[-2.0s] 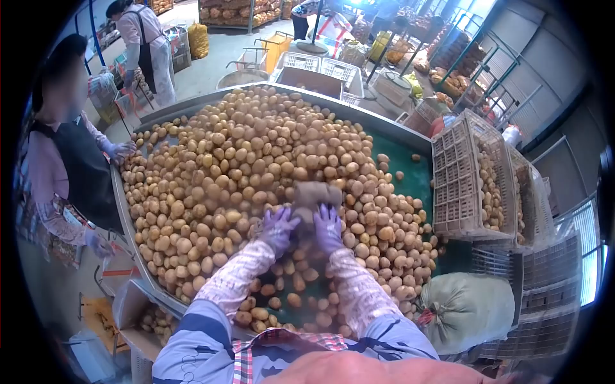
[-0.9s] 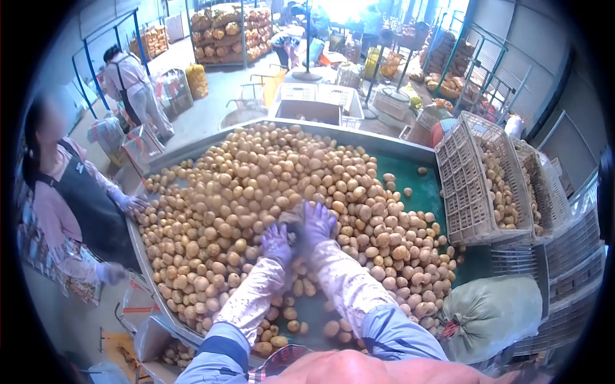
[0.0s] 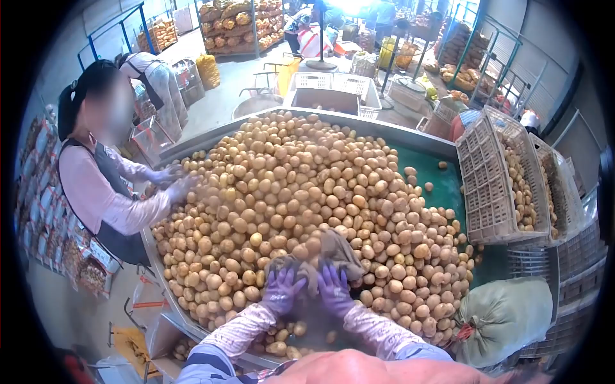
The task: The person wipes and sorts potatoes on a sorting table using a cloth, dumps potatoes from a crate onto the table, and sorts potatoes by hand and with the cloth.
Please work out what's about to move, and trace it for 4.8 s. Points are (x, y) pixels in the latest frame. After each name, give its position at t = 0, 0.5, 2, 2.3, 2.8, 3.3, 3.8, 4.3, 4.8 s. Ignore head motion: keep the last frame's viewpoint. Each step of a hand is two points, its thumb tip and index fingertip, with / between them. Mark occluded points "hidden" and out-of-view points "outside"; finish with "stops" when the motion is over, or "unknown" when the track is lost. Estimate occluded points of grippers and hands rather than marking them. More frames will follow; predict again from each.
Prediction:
brown wiping cloth: (317, 267) (322, 252) (330, 297) (316, 327) (251, 270) (271, 275) (302, 323) (284, 219) (333, 325)
left hand: (297, 291)/(306, 277) (304, 289)/(307, 268) (316, 332)/(317, 310) (310, 354)/(300, 312) (250, 268)/(237, 248) (270, 290)/(265, 270) (291, 345)/(297, 329) (278, 223)/(267, 207) (308, 325)/(311, 304)
right hand: (321, 288)/(319, 271) (320, 274)/(318, 258) (360, 311)/(353, 291) (338, 315)/(332, 291) (252, 263)/(254, 239) (291, 273)/(290, 265) (322, 337)/(314, 327) (295, 204)/(296, 193) (333, 339)/(331, 322)

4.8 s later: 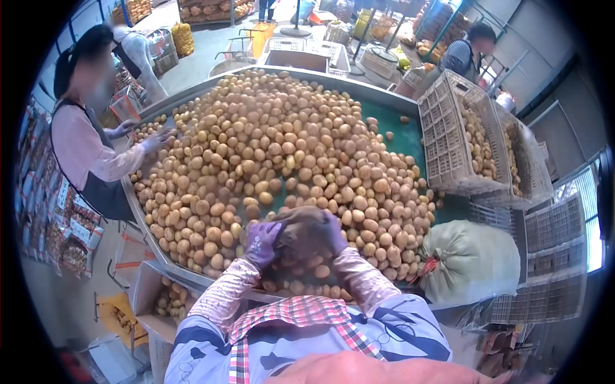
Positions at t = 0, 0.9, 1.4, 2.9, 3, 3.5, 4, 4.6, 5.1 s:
brown wiping cloth: (302, 234) (344, 180) (325, 241) (290, 246) (260, 239) (206, 222) (230, 200) (265, 254) (216, 204)
left hand: (279, 246)/(281, 224) (331, 193)/(326, 171) (298, 256)/(298, 239) (250, 246)/(256, 237) (215, 246)/(217, 236) (198, 217)/(177, 205) (220, 200)/(210, 185) (247, 270)/(234, 253) (194, 201)/(182, 191)
right hand: (300, 229)/(298, 215) (363, 164)/(364, 154) (337, 229)/(332, 224) (316, 230)/(312, 217) (290, 221)/(288, 205) (195, 209)/(191, 194) (225, 187)/(219, 177) (287, 256)/(277, 249) (211, 196)/(205, 185)

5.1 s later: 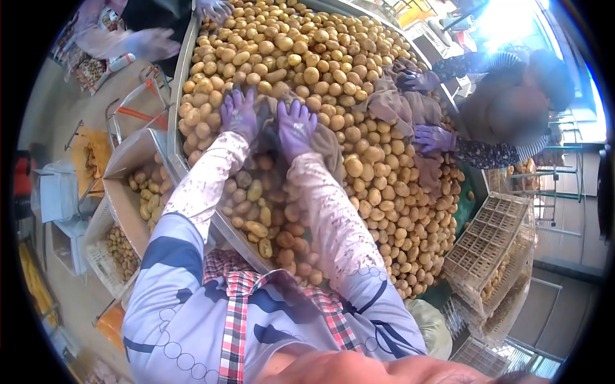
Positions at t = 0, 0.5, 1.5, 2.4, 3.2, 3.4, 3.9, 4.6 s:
brown wiping cloth: (277, 132) (325, 221) (281, 147) (332, 241) (330, 267) (377, 308) (338, 263) (354, 292)
left hand: (255, 108)/(250, 89) (301, 216)/(306, 198) (262, 139)/(264, 119) (302, 249)/(306, 219) (317, 266)/(330, 228) (354, 297)/(377, 273) (321, 278)/(332, 271) (357, 281)/(359, 273)
right hand: (280, 122)/(283, 105) (347, 231)/(358, 211) (293, 158)/(298, 136) (312, 265)/(318, 249) (355, 271)/(352, 261) (393, 323)/(416, 309) (337, 271)/(354, 263) (379, 290)/(395, 283)

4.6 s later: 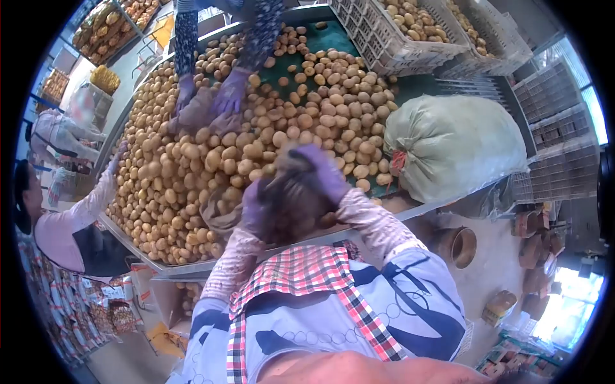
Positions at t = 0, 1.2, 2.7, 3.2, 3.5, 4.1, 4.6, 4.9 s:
brown wiping cloth: (286, 197) (339, 131) (307, 68) (244, 122) (231, 154) (324, 84) (314, 103) (300, 130)
left hand: (278, 188)/(275, 183) (313, 160)/(316, 145) (287, 77)/(284, 64) (232, 145)/(233, 132) (213, 171)/(211, 157) (298, 85)/(293, 75) (292, 110)/(292, 106) (281, 143)/(281, 130)
right hand: (296, 170)/(295, 150) (356, 93)/(369, 71) (320, 52)/(323, 47) (232, 132)/(223, 120) (232, 143)/(231, 137) (338, 66)/(344, 57) (312, 91)/(311, 91) (307, 131)/(312, 123)

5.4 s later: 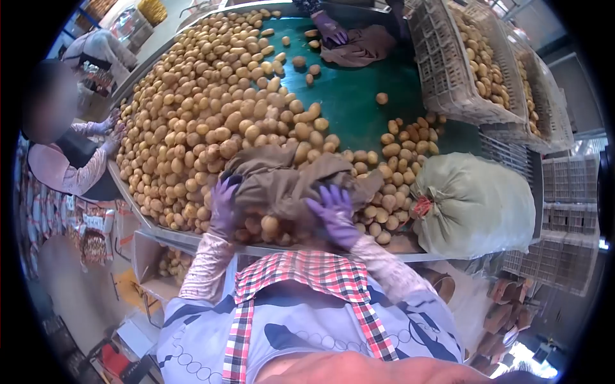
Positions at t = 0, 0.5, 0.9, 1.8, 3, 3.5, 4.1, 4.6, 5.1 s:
brown wiping cloth: (290, 182) (251, 159) (221, 162) (312, 180) (366, 181) (389, 176) stops
left hand: (244, 201)/(241, 184) (201, 180)/(194, 165) (205, 212)/(179, 209) (287, 200)/(291, 185) (333, 205)/(339, 198) (476, 99)/(487, 90) (470, 76)/(459, 68) (470, 78)/(455, 66) (450, 72)/(444, 64)
right hand: (317, 212)/(313, 196) (281, 142)/(283, 126) (208, 166)/(205, 138) (339, 192)/(340, 179) (430, 145)/(427, 141) (518, 115)/(511, 115) (519, 114)/(514, 111) (508, 118)/(513, 113) (523, 106)/(524, 100)

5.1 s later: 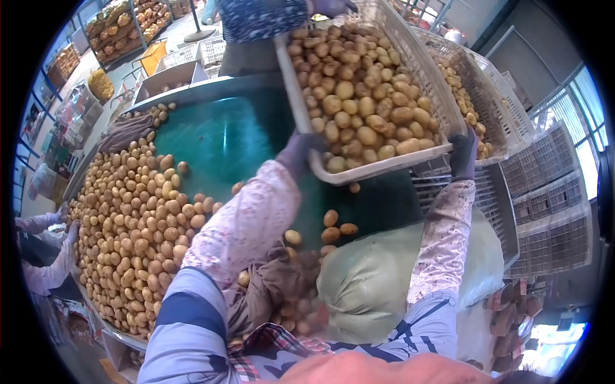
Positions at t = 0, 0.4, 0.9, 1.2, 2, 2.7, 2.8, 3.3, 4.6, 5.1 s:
white plastic crate: (363, 96) (307, 104) (291, 92) (286, 91) (75, 211) (371, 238) (403, 258) (498, 334) (479, 377) (464, 374)
left hand: (323, 142)/(321, 128) (327, 189)/(305, 164) (251, 207)/(245, 208) (236, 230)/(231, 224) (60, 223)/(75, 197) outside unknown
right hand: (452, 137)/(454, 126) (390, 122)/(393, 98) (385, 154)/(363, 142) (426, 140)/(402, 124) unknown

